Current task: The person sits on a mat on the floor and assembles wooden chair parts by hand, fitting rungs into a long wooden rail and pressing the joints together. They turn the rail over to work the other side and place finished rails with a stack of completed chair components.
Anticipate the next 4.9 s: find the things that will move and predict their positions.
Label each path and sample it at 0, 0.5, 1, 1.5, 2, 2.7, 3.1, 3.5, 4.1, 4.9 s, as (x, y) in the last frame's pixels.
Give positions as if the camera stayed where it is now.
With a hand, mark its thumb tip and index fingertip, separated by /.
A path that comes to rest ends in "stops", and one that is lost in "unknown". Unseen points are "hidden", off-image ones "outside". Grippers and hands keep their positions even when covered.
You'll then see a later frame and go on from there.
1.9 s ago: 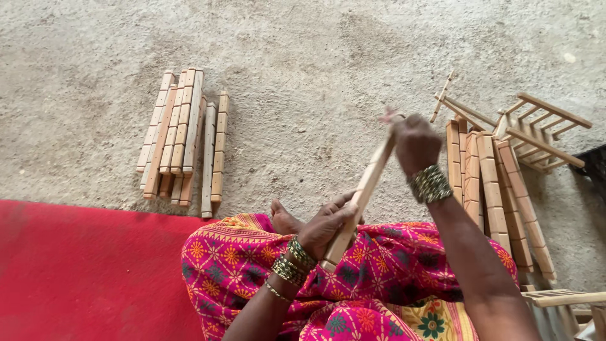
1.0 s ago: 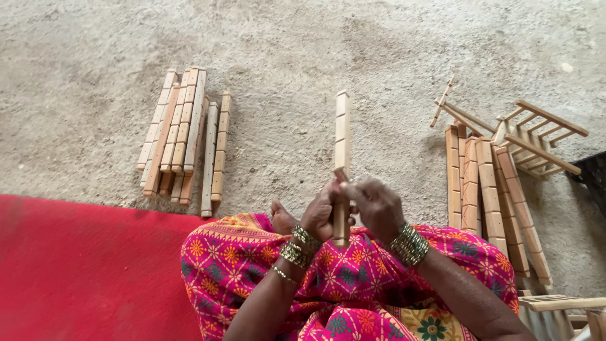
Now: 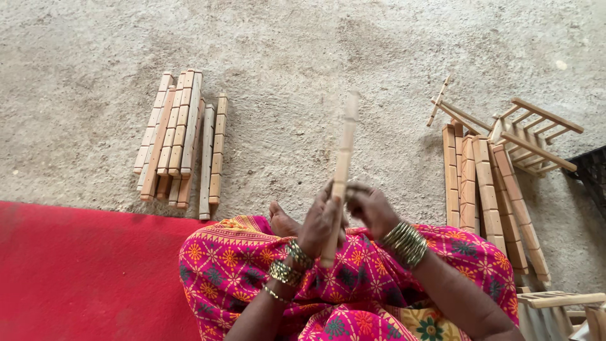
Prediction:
notched wooden rail: (341, 180) (353, 181) (372, 149) (357, 135) (438, 99) (497, 197) (503, 203) stops
small reddish sandpaper piece: (362, 157) (335, 187) (341, 182) (320, 207) (382, 172) hidden hidden hidden (550, 219) (394, 177)
left hand: (335, 197)/(335, 181) (336, 208)/(343, 200) (341, 210)/(340, 207) (331, 211)/(339, 202) (355, 214)/(355, 198) (312, 238)/(308, 221) (326, 248)/(324, 231) (349, 237)/(341, 219) (355, 235)/(343, 248) (285, 179)/(280, 183)
right hand: (350, 193)/(343, 190) (350, 192)/(337, 189) (356, 180)/(348, 179) (342, 215)/(331, 207) (400, 182)/(389, 173) (496, 243)/(512, 250) (503, 236)/(500, 246) (527, 244)/(527, 252) (566, 235)/(564, 221) (413, 182)/(403, 175)

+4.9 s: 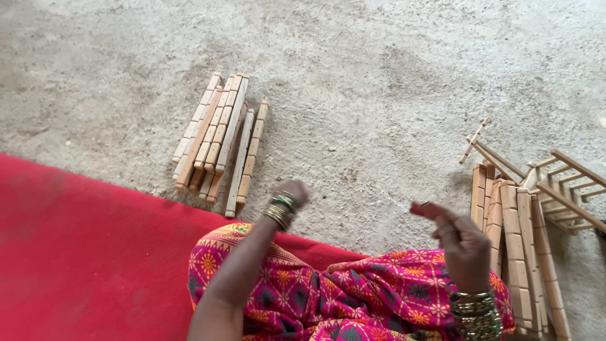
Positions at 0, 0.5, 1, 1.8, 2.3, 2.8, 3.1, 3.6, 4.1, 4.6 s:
notched wooden rail: (252, 153) (252, 153) (255, 147) (254, 144) (250, 143) (256, 143) (266, 142) (311, 156) (339, 154) (337, 160)
small reddish sandpaper piece: (419, 208) (402, 221) (396, 225) (390, 222) (390, 220) (389, 218) (388, 215) (380, 217) (332, 214) (322, 226)
left hand: (306, 190)/(300, 193) (255, 189)/(226, 187) (248, 196)/(230, 193) (251, 194)/(223, 186) (248, 191)/(227, 186) (253, 185)/(238, 183) (264, 170)/(261, 175) (300, 204)/(295, 201) (317, 222)/(320, 211) (317, 231)/(317, 215)
right hand: (439, 216)/(429, 208) (417, 231)/(414, 218) (407, 232)/(405, 219) (400, 228)/(396, 216) (398, 227)/(394, 214) (398, 225)/(395, 213) (397, 221)/(397, 208) (396, 228)/(388, 214) (343, 213)/(338, 211) (332, 228)/(331, 226)

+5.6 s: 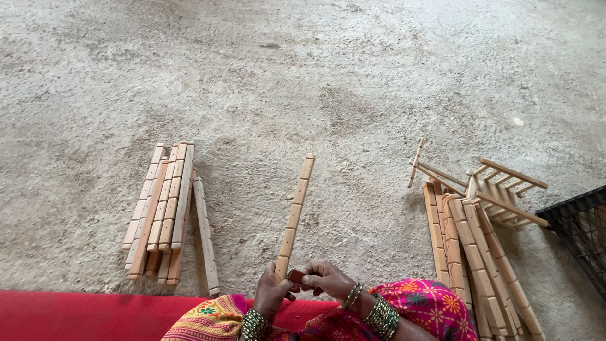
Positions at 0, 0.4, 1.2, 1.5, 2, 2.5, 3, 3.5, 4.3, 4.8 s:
notched wooden rail: (294, 217) (308, 221) (293, 216) (292, 218) (308, 235) (306, 236) (309, 243) (298, 238) (292, 237) (291, 239)
small reddish sandpaper piece: (296, 278) (299, 278) (295, 275) (310, 250) (290, 268) (287, 271) (289, 261) (287, 270) (284, 273) (284, 274)
left hand: (291, 281)/(286, 267) (299, 284)/(295, 270) (291, 279)/(287, 266) (292, 275)/(286, 264) (301, 286)/(298, 274) (301, 278)/(300, 277) (278, 259)/(304, 277) (277, 259)/(296, 276) (272, 255)/(287, 276) (272, 255)/(288, 276)
right hand: (304, 278)/(304, 280) (305, 277)/(305, 276) (303, 280)/(303, 285) (319, 256)/(318, 256) (303, 273)/(292, 268) (302, 275)/(287, 270) (303, 272)/(290, 258) (300, 276)/(289, 269) (299, 290)/(284, 278) (298, 289)/(284, 278)

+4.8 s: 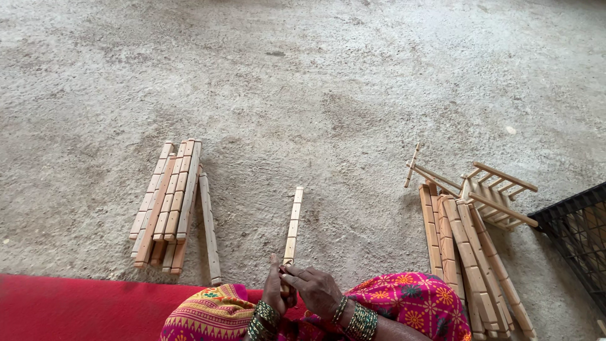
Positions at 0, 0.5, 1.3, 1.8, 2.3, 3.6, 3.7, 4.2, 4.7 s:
notched wooden rail: (291, 238) (289, 236) (295, 232) (292, 233) (316, 258) (322, 251) (324, 252) (323, 253) (325, 261)
small reddish sandpaper piece: (283, 271) (283, 271) (279, 279) (277, 284) (341, 191) (336, 214) (338, 213) (340, 200) (345, 193)
left hand: (272, 254)/(287, 275) (263, 254)/(291, 270) (275, 258)/(286, 283) (260, 264)/(287, 282) (284, 288)/(306, 309) (312, 307)/(294, 282) (311, 309)/(295, 284) (305, 314)/(293, 291) (301, 309)/(313, 296)
right hand: (296, 286)/(283, 275) (291, 296)/(281, 277) (294, 277)/(283, 266) (289, 306)/(277, 292) (337, 198)/(333, 190) (339, 216)/(331, 210) (341, 216)/(329, 209) (345, 205)/(338, 198) (360, 199)/(344, 193)

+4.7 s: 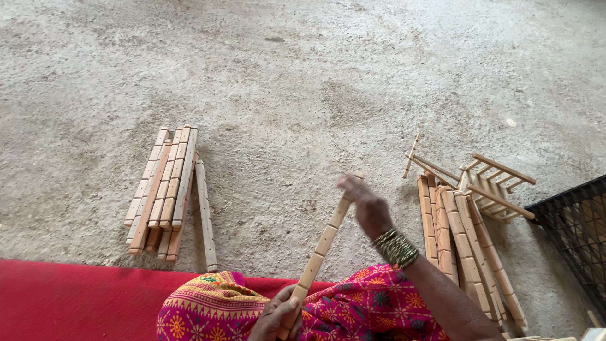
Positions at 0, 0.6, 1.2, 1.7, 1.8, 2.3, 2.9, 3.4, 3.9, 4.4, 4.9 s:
notched wooden rail: (321, 250) (296, 234) (322, 254) (322, 255) (319, 258) (293, 241) (294, 236) (321, 244) (312, 258) (289, 191) (314, 191)
small reddish sandpaper piece: (343, 183) (272, 289) (357, 175) (353, 174) (345, 179) (276, 283) (272, 282) (348, 168) (343, 177) (296, 226) (339, 196)
left hand: (296, 297)/(309, 284) (252, 271)/(296, 269) (289, 295)/(311, 294) (293, 289)/(311, 291) (288, 287)/(309, 291) (260, 267)/(285, 281) (256, 267)/(287, 278) (296, 304)/(306, 291) (284, 282)/(303, 284) (280, 218)/(291, 218) (306, 232)/(314, 237)
right hand: (357, 189)/(342, 183) (292, 302)/(286, 296) (370, 182)/(357, 173) (365, 183)/(356, 172) (357, 183)/(345, 177) (293, 297)/(278, 291) (290, 305)/(277, 298) (363, 179)/(347, 167) (355, 181)/(338, 179) (302, 245)/(298, 226) (317, 222)/(321, 208)

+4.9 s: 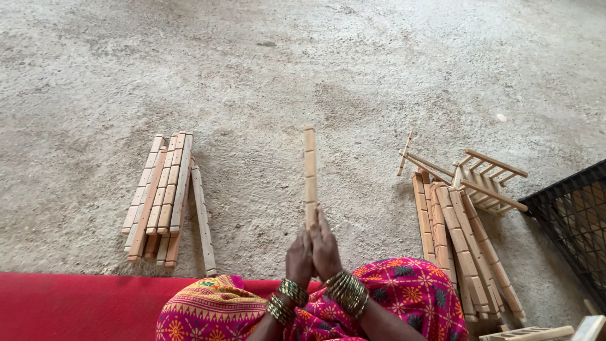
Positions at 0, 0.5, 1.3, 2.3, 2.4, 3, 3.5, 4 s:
notched wooden rail: (311, 192) (340, 252) (315, 222) (285, 216) (285, 216) (280, 220) (276, 213) (281, 218)
small reddish sandpaper piece: (335, 197) (371, 170) (320, 191) (295, 248) (297, 248) (293, 247) (290, 247) (280, 252)
left hand: (304, 233)/(313, 238) (313, 279)/(330, 291) (302, 240)/(308, 229) (296, 245)/(290, 239) (295, 249)/(292, 240) (288, 245)/(289, 238) (289, 245)/(282, 235) (256, 237)/(285, 238)
right hand: (315, 223)/(319, 208) (382, 167)/(372, 165) (318, 194)/(313, 186) (296, 239)/(291, 248) (299, 240)/(292, 246) (292, 250)/(287, 232) (298, 248)/(291, 251) (286, 261)/(282, 255)

